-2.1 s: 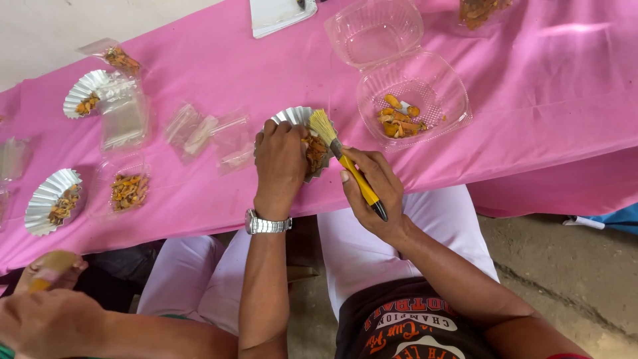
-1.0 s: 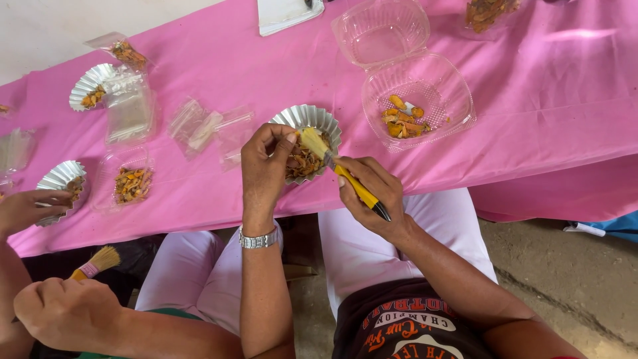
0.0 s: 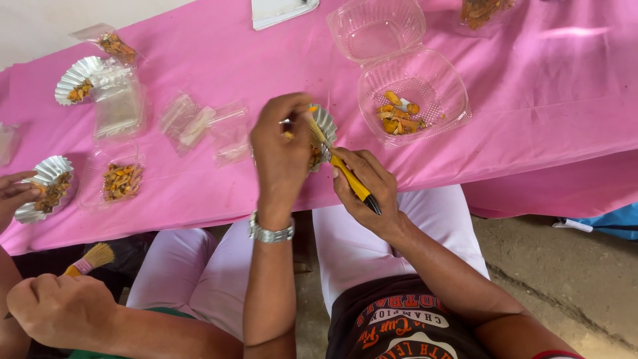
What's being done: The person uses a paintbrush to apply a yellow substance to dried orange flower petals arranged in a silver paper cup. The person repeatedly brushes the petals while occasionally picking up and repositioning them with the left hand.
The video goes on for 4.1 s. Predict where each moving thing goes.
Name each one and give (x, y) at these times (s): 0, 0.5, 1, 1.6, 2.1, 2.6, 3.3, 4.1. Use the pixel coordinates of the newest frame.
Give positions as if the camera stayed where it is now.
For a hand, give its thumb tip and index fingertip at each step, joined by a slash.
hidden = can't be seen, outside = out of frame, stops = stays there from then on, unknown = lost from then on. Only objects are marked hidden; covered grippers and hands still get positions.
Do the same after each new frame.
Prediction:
left hand: (306, 114)/(308, 99) (307, 91)/(319, 80) (294, 144)/(301, 143) (293, 130)/(297, 131) (288, 127)/(290, 127) (284, 126)/(284, 125) (291, 131)/(291, 125) (293, 130)/(292, 126)
right hand: (336, 169)/(331, 151) (344, 166)/(347, 141) (346, 164)/(346, 138) (338, 169)/(334, 145) (335, 172)/(330, 152) (339, 170)/(335, 150) (340, 174)/(338, 151) (334, 176)/(327, 158)

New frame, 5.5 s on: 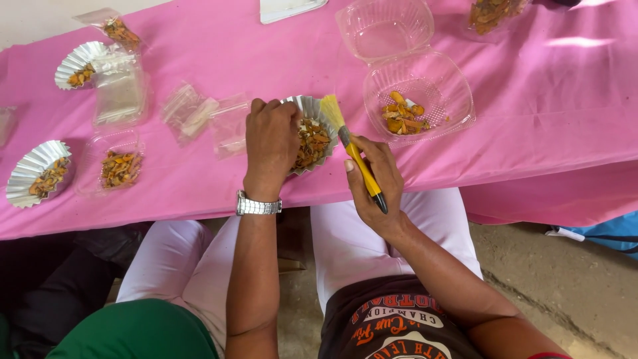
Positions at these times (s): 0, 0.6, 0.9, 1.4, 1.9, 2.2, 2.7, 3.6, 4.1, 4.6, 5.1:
yellow-handled paintbrush: (354, 154) (349, 154) (354, 157) (346, 167) (349, 162) (351, 162) (348, 170) stops
slender dried orange petal: hidden hidden hidden (309, 117) (312, 113) (309, 116) (306, 120) (301, 122) (304, 121) (297, 124) (303, 124)
left hand: (292, 123)/(300, 121) (283, 132)/(291, 134) (306, 123)/(306, 119) (307, 128)/(311, 117) (313, 127)/(314, 118) (313, 129)/(313, 116) (302, 130)/(304, 116) (299, 136)/(299, 120) (304, 139)/(305, 123) (296, 135)/(296, 123) (298, 140)/(306, 125)
right hand: (351, 162)/(353, 136) (346, 161)/(349, 136) (352, 163)/(353, 141) (346, 167)/(345, 148) (347, 165)/(350, 145) (349, 163)/(350, 144) (345, 168)/(344, 155) (343, 174)/(342, 156) (339, 175)/(338, 153) (341, 177)/(338, 159) (340, 181)/(338, 160)

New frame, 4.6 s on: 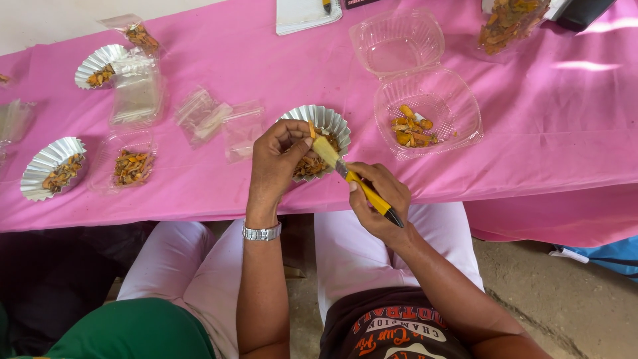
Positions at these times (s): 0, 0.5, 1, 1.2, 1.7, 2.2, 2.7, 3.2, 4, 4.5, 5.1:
yellow-handled paintbrush: (356, 181) (355, 179) (358, 172) (363, 177) (373, 167) (379, 162) (374, 165) (369, 168) (363, 179) (363, 174) (362, 172)
slender dried orange petal: (312, 131) (318, 131) (323, 100) (407, 92) hidden hidden hidden hidden hidden hidden hidden
left hand: (310, 141)/(310, 129) (312, 145)/(320, 132) (313, 107)/(323, 91) (391, 98)/(407, 91) (375, 103)/(391, 88) (295, 143)/(302, 135) (300, 142)/(306, 137) (304, 143)/(311, 138) (316, 136)/(325, 122) (311, 135)/(320, 117) (321, 145)/(321, 130)
right hand: (353, 183)/(351, 165) (351, 186)/(351, 166) (355, 173)/(353, 157) (356, 175)/(355, 164) (367, 170)/(368, 147) (378, 177)/(382, 150) (370, 176)/(375, 150) (368, 176)/(368, 152) (359, 181)/(356, 162) (360, 175)/(359, 157) (359, 178)/(358, 156)

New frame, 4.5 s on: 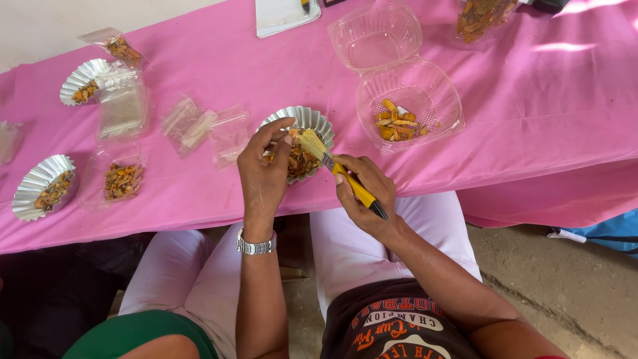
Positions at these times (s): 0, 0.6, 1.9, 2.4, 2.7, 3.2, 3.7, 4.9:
yellow-handled paintbrush: (342, 174) (341, 172) (340, 169) (329, 148) (308, 150) (304, 149) (297, 157) (297, 151)
small dried orange petal: (293, 133) (300, 141) (291, 141) (257, 162) (252, 162) stops
left hand: (288, 139)/(295, 120) (300, 148)/(299, 133) (290, 148)/(289, 132) (259, 171)/(247, 162) (257, 168)/(245, 159) (261, 168)/(248, 161) (258, 169)/(246, 162) (255, 169)/(242, 160)
right hand: (339, 175)/(336, 157) (338, 178)/(336, 157) (339, 175)/(336, 155) (319, 159)/(314, 145) (305, 162)/(293, 152) (302, 166)/(295, 151) (321, 206)/(290, 162) outside

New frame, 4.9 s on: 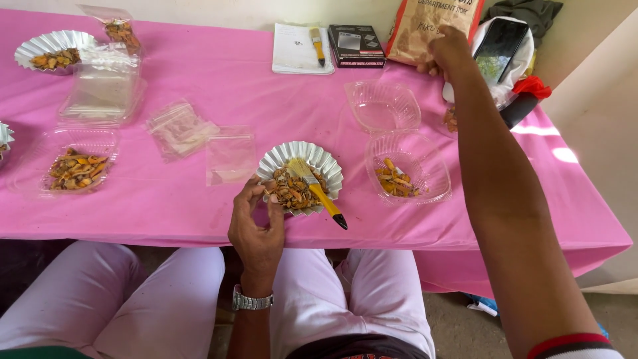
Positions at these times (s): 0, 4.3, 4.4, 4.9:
small dried orange petal: (269, 189) (243, 207) (246, 219) (252, 221)
left hand: (271, 199)/(262, 187) (250, 211)/(239, 202) (251, 223)/(240, 216) (256, 226)/(246, 217)

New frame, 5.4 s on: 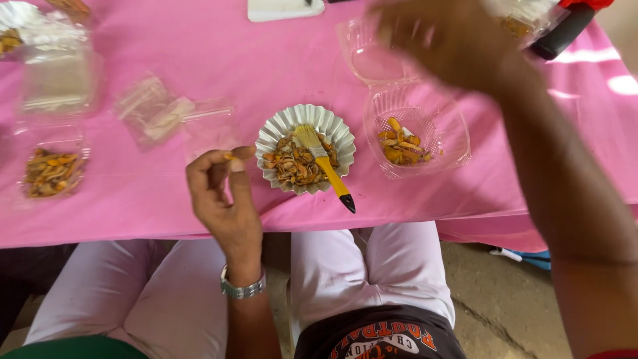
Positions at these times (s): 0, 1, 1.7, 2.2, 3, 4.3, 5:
yellow-handled paintbrush: (325, 167) (344, 156) (344, 174) (340, 189) (350, 188) (479, 156) (473, 159)
small dried orange petal: (228, 157) (269, 163) (270, 162) (270, 165) (276, 162) hidden hidden
left hand: (238, 162)/(228, 155) (271, 168)/(267, 159) (270, 169)/(265, 156) (271, 170)/(267, 158) (277, 167)/(273, 156) (378, 141)/(387, 137) (282, 147)/(290, 147)
right hand: (386, 63)/(387, 63) (360, 167)/(353, 150) (359, 183)/(352, 173) (357, 191)/(351, 180) (361, 199)/(360, 188) (468, 180)/(467, 162) (463, 185)/(462, 162)

